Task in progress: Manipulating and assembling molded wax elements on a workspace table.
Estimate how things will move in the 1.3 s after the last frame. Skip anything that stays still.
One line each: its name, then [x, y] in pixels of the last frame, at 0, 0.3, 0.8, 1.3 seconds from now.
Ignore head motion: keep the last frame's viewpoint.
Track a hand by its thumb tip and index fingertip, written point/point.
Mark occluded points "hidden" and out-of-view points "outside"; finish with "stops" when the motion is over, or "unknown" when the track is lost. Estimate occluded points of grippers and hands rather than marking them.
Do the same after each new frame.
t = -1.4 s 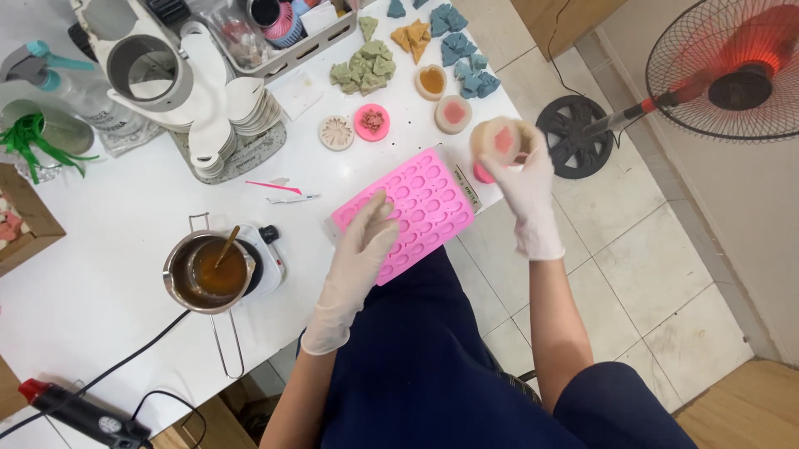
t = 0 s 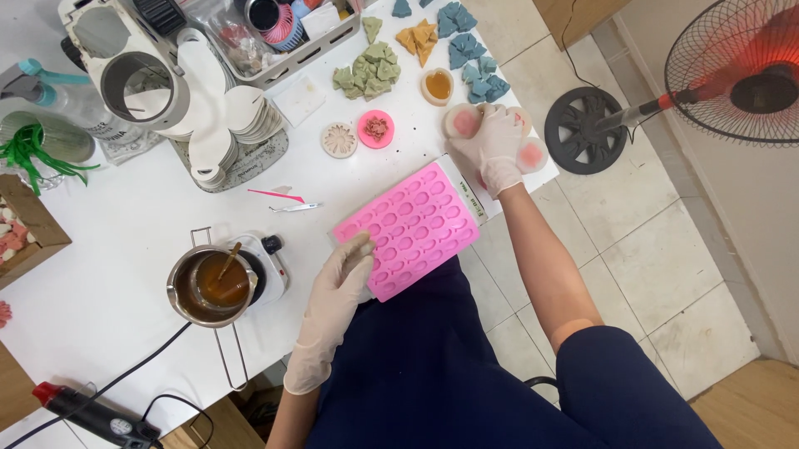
round cream mold with pink wax center: [463, 121] [474, 143] [480, 144] [480, 138]
left hand: [369, 261]/[367, 235] [371, 262]/[368, 237] [369, 267]/[367, 240] [339, 257]/[330, 232]
right hand: [451, 140]/[480, 108] [464, 165]/[485, 125] [472, 169]/[494, 125] [502, 163]/[517, 138]

